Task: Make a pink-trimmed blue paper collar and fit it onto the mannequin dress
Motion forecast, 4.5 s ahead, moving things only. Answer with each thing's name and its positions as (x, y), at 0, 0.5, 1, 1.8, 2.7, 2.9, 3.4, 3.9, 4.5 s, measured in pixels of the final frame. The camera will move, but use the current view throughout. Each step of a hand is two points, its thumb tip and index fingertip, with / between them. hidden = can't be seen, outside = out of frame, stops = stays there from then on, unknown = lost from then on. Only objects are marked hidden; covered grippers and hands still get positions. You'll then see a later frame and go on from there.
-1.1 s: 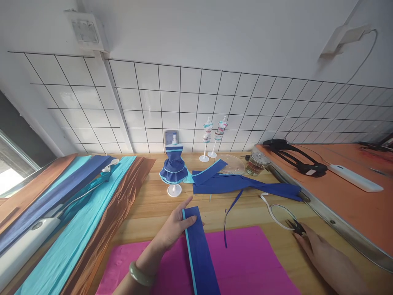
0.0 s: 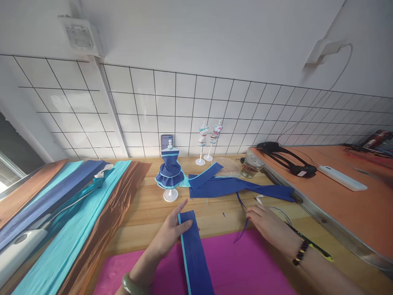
blue paper strip with turquoise edge: (194, 252) (196, 260) (196, 225) (199, 219) stops
thin blue paper offcut: (247, 216) (250, 209) stops
thin roll of white double-sided tape: (279, 216) (279, 216) (279, 216) (279, 216) (279, 216) (279, 216) (277, 215) (281, 206) (265, 211)
left hand: (192, 220)/(186, 200) (198, 229)/(191, 200) (192, 232)/(183, 204) (182, 223)/(177, 203) (185, 224)/(183, 224) (185, 226)/(184, 226) (187, 225)/(185, 224) (187, 232)/(188, 224) (187, 234)/(188, 224)
right hand: (257, 218)/(249, 222) (196, 218)/(191, 206) (221, 194)/(219, 187) (225, 208)/(223, 199) (217, 233)/(212, 217) (238, 211)/(231, 204) (271, 218)/(271, 223) (293, 209)/(280, 208) (278, 201)/(278, 213)

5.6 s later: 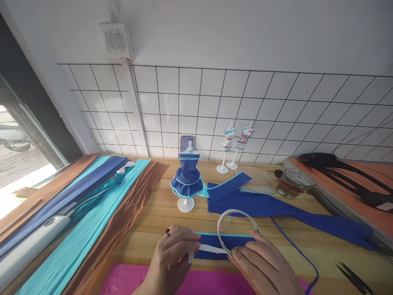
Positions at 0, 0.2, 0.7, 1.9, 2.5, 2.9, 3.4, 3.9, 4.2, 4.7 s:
thin roll of white double-sided tape: (238, 234) (245, 232) (248, 234) (247, 240) (250, 260) hidden hidden hidden hidden hidden
left hand: (195, 244)/(205, 251) (198, 253)/(214, 248) (195, 245)/(197, 218) (195, 238)/(195, 252) (177, 245)/(171, 252) (176, 251)/(167, 255) (170, 250)/(164, 256) stops
right hand: (244, 273)/(228, 253) (253, 283)/(235, 253) (249, 257)/(242, 258) (249, 257)/(242, 249) (245, 255)/(241, 253) (246, 266)/(235, 261) (249, 265)/(240, 258) stops

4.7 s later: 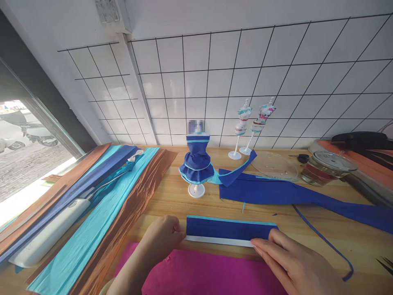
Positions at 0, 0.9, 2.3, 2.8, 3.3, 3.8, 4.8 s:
thin roll of white double-sided tape: hidden hidden (334, 279) (329, 271) (326, 270) (321, 266) (320, 265)
left hand: (180, 234)/(175, 239) (192, 227)/(192, 234) (197, 231)/(193, 232) (196, 231)/(192, 231) (196, 231)/(192, 232) (197, 231)/(192, 232) (192, 227)/(189, 226)
right hand: (266, 253)/(253, 244) (266, 250)/(253, 245) (299, 241)/(302, 250) (293, 238)/(300, 248) (292, 239)/(298, 249) (286, 239)/(289, 240) (295, 248)/(295, 245)

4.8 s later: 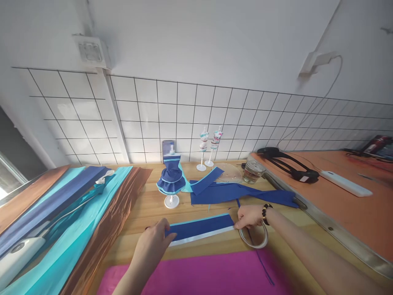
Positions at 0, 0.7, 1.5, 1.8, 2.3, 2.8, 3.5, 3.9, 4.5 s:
left hand: (171, 232)/(168, 233) (178, 234)/(175, 241) (161, 238)/(157, 242) (156, 247)/(155, 248) (161, 241)/(153, 245) (155, 243)/(150, 244) (153, 244)/(149, 247) (153, 244)/(149, 247) (174, 241)/(170, 250)
right hand: (242, 229)/(243, 228) (242, 221)/(241, 215) (240, 224)/(243, 220) (200, 260)/(190, 245) (191, 261)/(183, 260) (191, 261)/(183, 261) (179, 265)/(174, 256) (179, 267)/(170, 257) (180, 246)/(177, 249)

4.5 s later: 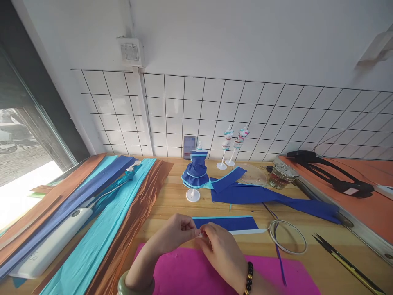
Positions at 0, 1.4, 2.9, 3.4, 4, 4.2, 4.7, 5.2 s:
thin roll of white double-sided tape: (288, 237) (288, 237) (288, 237) (288, 237) (286, 234) (296, 234) (294, 232) (291, 228)
left hand: (199, 231)/(195, 239) (190, 228)/(186, 224) (191, 227)/(187, 225) stops
right hand: (203, 237)/(200, 239) (285, 230)/(285, 235) (243, 236)/(238, 241) (286, 227)/(283, 234) (290, 229)/(277, 218) (265, 231)/(256, 226) (268, 227)/(264, 233) (280, 237)/(265, 231)

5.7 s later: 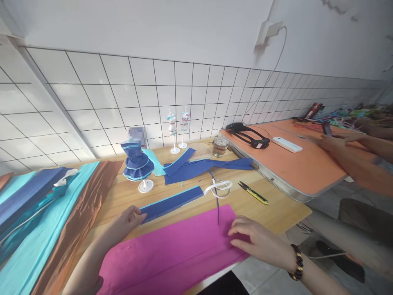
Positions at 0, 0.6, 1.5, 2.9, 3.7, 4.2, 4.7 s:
pink paper sheet: (177, 252) (182, 255) (153, 262) (166, 257) (170, 255) (159, 254) (157, 252)
left hand: (147, 213)/(140, 219) (141, 240)/(136, 238) (93, 260)/(89, 267) outside/(99, 279) (137, 238)/(133, 245) (131, 235)/(130, 243) (127, 236)/(122, 243)
right hand: (233, 236)/(229, 236) (250, 238)/(247, 239) (208, 212)/(211, 217) (232, 210)/(225, 208) (214, 203)/(216, 206) (207, 195)/(206, 194) (205, 195)/(205, 191)

